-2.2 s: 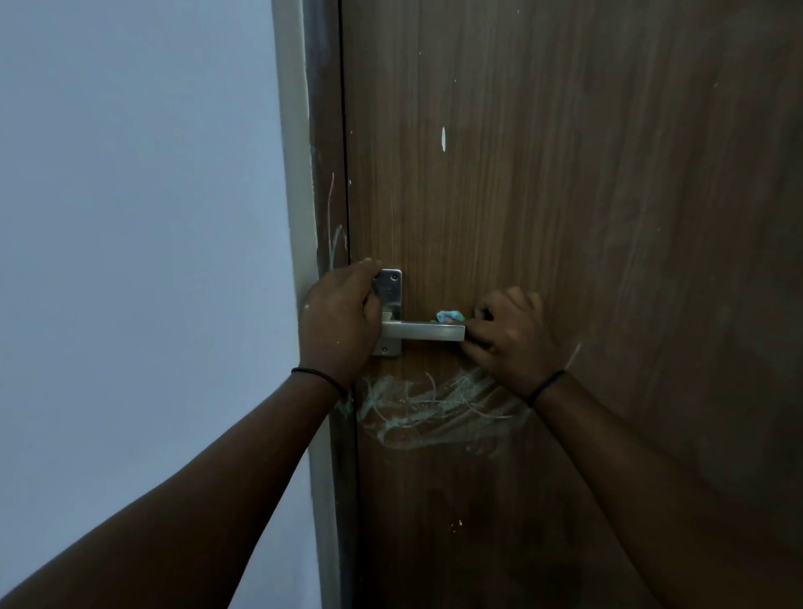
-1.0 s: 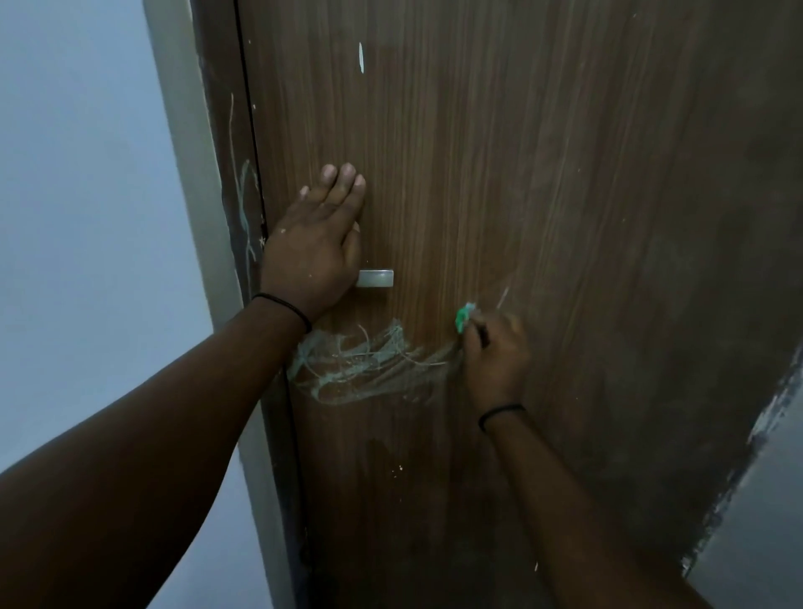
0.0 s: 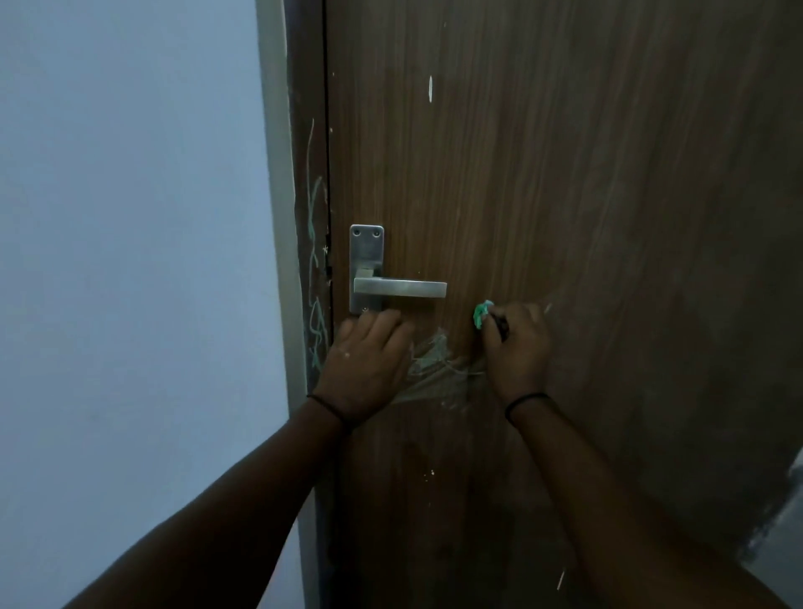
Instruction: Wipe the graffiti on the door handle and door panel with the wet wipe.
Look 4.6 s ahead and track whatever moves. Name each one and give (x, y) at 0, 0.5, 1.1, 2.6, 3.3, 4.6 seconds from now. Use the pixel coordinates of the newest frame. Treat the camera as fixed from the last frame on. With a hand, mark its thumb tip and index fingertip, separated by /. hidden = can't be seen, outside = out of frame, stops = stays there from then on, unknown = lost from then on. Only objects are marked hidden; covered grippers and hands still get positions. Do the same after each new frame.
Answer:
green-stained crumpled wet wipe: (482, 314) (471, 284) (379, 288) (516, 327) (557, 306) (519, 356)
left hand: (410, 345)/(408, 324) (371, 353)/(368, 307) (371, 357)/(359, 352) (427, 339)/(414, 305) (426, 342)/(416, 292) (410, 444)/(407, 390)
right hand: (491, 319)/(490, 320) (479, 289)/(481, 287) (387, 293)/(391, 300) (528, 331)/(525, 344) (569, 314)/(564, 318) (530, 367)/(527, 369)

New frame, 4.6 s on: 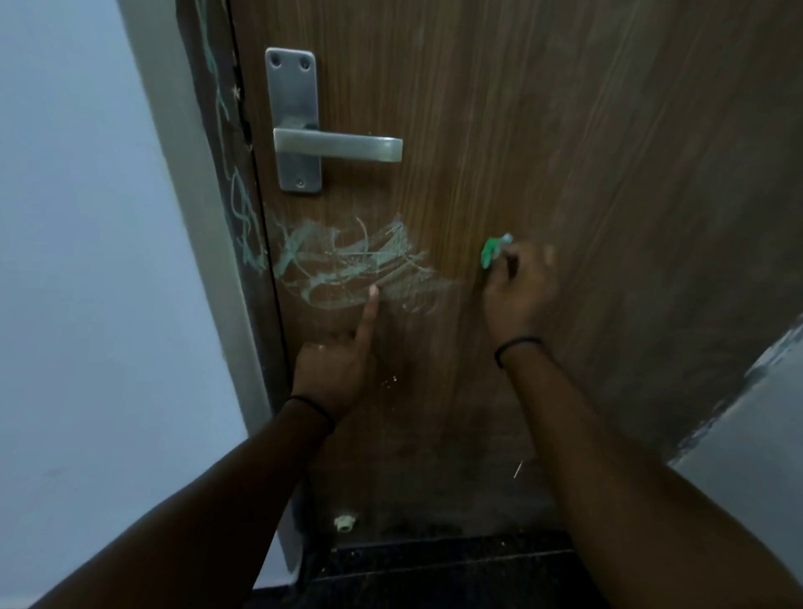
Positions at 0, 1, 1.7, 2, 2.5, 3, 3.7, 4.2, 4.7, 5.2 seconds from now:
green-stained crumpled wet wipe: (493, 250) (395, 288) (416, 321) (381, 313) (384, 292) (305, 307) (299, 294) (370, 281) (403, 263) (391, 268)
left hand: (368, 350)/(363, 290) (366, 365)/(345, 316) (366, 363)/(346, 316) (370, 368)/(346, 320) (340, 379)/(319, 325) (331, 385)/(298, 333) (331, 379)/(295, 327) (349, 360)/(305, 306) (344, 338)/(324, 295) (338, 311)/(340, 305)
right hand: (505, 262)/(502, 264) (407, 291)/(404, 295) (423, 326)/(422, 323) (388, 314)/(390, 313) (393, 287)/(393, 295) (313, 307)/(314, 308) (306, 300)/(302, 298) (378, 285)/(374, 281) (413, 259)/(404, 237) (388, 276)/(392, 242)

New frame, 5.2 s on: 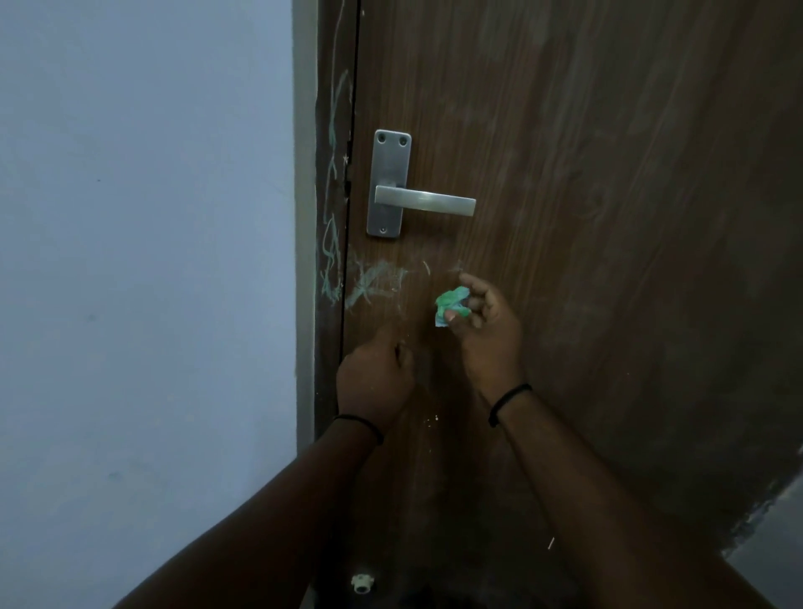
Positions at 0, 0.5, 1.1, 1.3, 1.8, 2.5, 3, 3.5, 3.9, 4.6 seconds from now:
green-stained crumpled wet wipe: (452, 305) (456, 275) (448, 292) (391, 283) (389, 312) (430, 306) (368, 258) (327, 309) (321, 305) hidden
left hand: (402, 340)/(402, 336) (393, 347)/(394, 337) (387, 351)/(384, 354) (386, 336)/(381, 348) (373, 329)/(365, 354) (395, 315)/(389, 345) (372, 342)/(370, 372) (364, 364)/(367, 373) (361, 361)/(364, 375) (365, 346)/(367, 373)
right hand: (448, 312)/(455, 283) (463, 289)/(457, 278) (455, 297)/(448, 296) (396, 293)/(391, 294) (401, 320)/(394, 316) (441, 310)/(434, 312) (380, 265)/(371, 264) (349, 321)/(338, 326) (349, 315)/(336, 319) (352, 264)/(338, 257)

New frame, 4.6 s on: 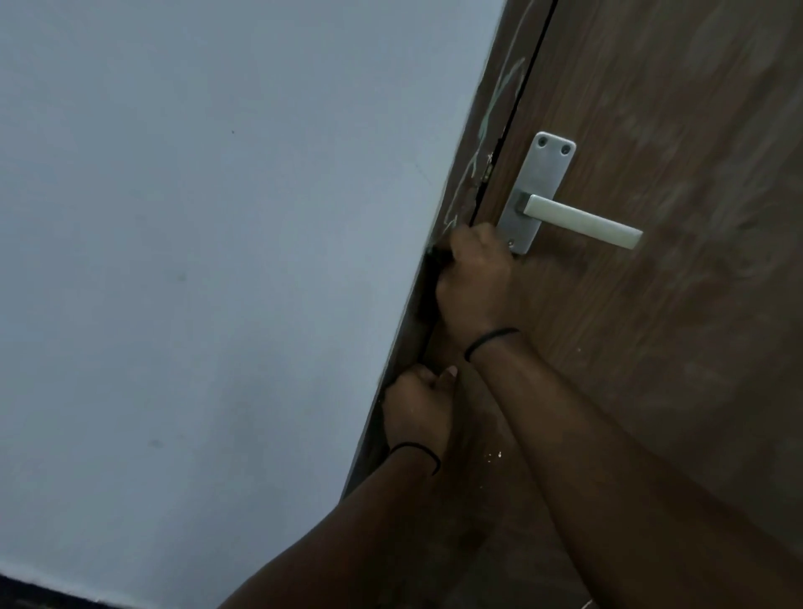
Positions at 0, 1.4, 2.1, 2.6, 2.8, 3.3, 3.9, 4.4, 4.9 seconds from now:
green-stained crumpled wet wipe: hidden (435, 272) (494, 337) (484, 339) (456, 327) (408, 346) (454, 349) (548, 16) (502, 60)
left hand: (450, 363)/(444, 393) (440, 361)/(440, 379) (451, 332)/(445, 316) (429, 384)/(444, 387) (431, 398)/(447, 400) (420, 418)/(428, 423) (423, 379)/(434, 385) (496, 274)/(477, 212) (481, 293)/(468, 233)
right hand: (463, 274)/(451, 262) (463, 293)/(444, 283) (512, 332)/(490, 314) (498, 346)/(488, 331) (476, 340)/(467, 338) (430, 357)/(422, 358) (468, 357)/(460, 346) (566, 8)/outside (541, 78)/(519, 81)

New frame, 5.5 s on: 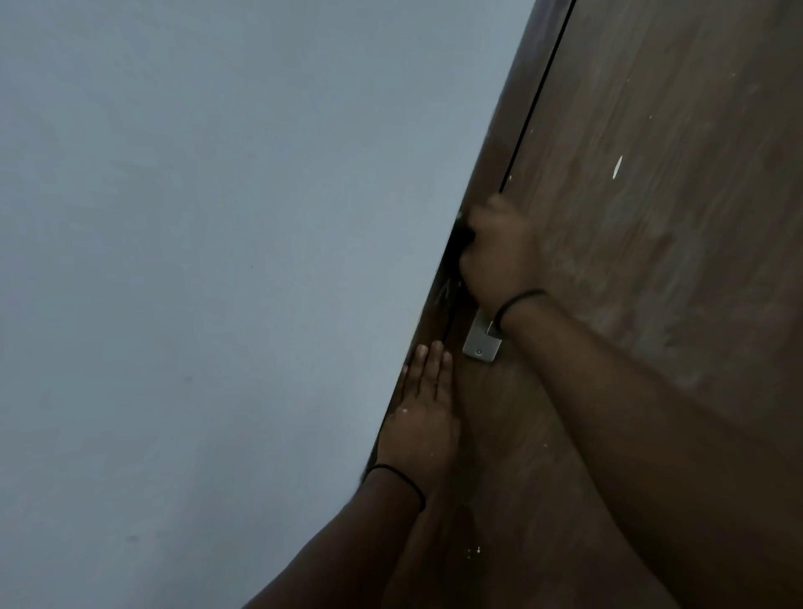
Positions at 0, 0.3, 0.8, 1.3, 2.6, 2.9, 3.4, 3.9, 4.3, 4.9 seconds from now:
green-stained crumpled wet wipe: hidden hidden hidden hidden hidden hidden (499, 256) (559, 251) (576, 403) (676, 296)
left hand: (447, 398)/(439, 345) (448, 406)/(440, 353) (445, 407)/(440, 354) (447, 409)/(439, 356) (454, 417)/(439, 359) (447, 413)/(436, 357) (458, 415)/(446, 354) (503, 356)/(505, 304) (531, 450)/(555, 406) (552, 411)/(558, 360)
right hand: (489, 253)/(472, 249) (467, 295)/(455, 302) (447, 322)/(440, 324) (456, 321)/(446, 324) (461, 313)/(458, 324) (468, 296)/(463, 305) (514, 259)/(511, 269) (578, 258)/(566, 258) (584, 415)/(574, 411) (688, 301)/(679, 301)

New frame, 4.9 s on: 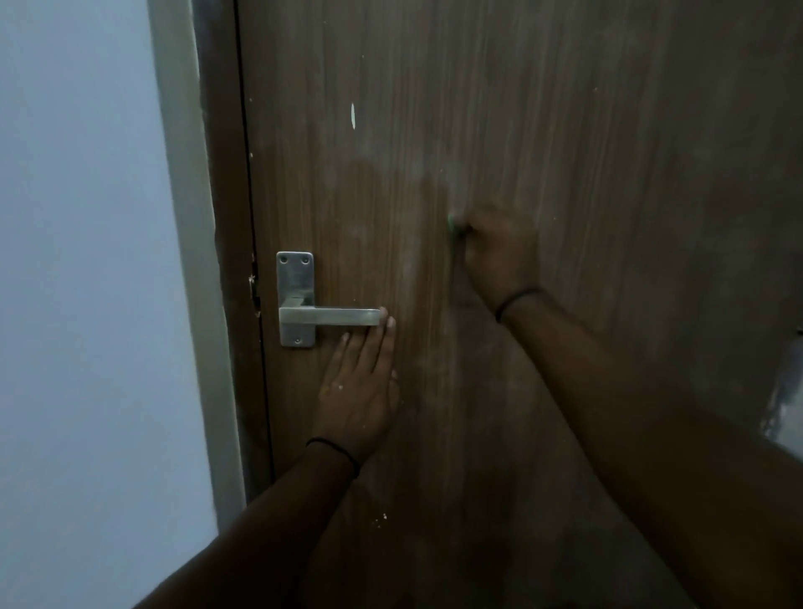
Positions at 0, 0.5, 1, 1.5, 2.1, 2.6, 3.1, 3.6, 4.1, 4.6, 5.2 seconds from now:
green-stained crumpled wet wipe: (454, 227) (456, 223) (472, 255) (452, 195) (398, 280) (445, 381) (478, 330) (385, 175) (277, 207) (386, 335) (263, 279)
left hand: (391, 370)/(382, 320) (409, 355)/(402, 308) (425, 334)/(419, 286) (403, 378)/(396, 330) (379, 390)/(371, 344) (378, 414)/(372, 367) (406, 383)/(401, 337) (346, 408)/(342, 363) (336, 414)/(332, 368) (304, 410)/(297, 369) (288, 361)/(294, 366)
right hand: (465, 229)/(457, 232) (472, 219)/(466, 231) (491, 256)/(482, 252) (468, 202)/(459, 202) (414, 286)/(403, 283) (454, 384)/(448, 387) (488, 331)/(481, 338) (393, 182)/(389, 181) (299, 200)/(287, 204) (398, 336)/(391, 336) (272, 270)/(264, 275)

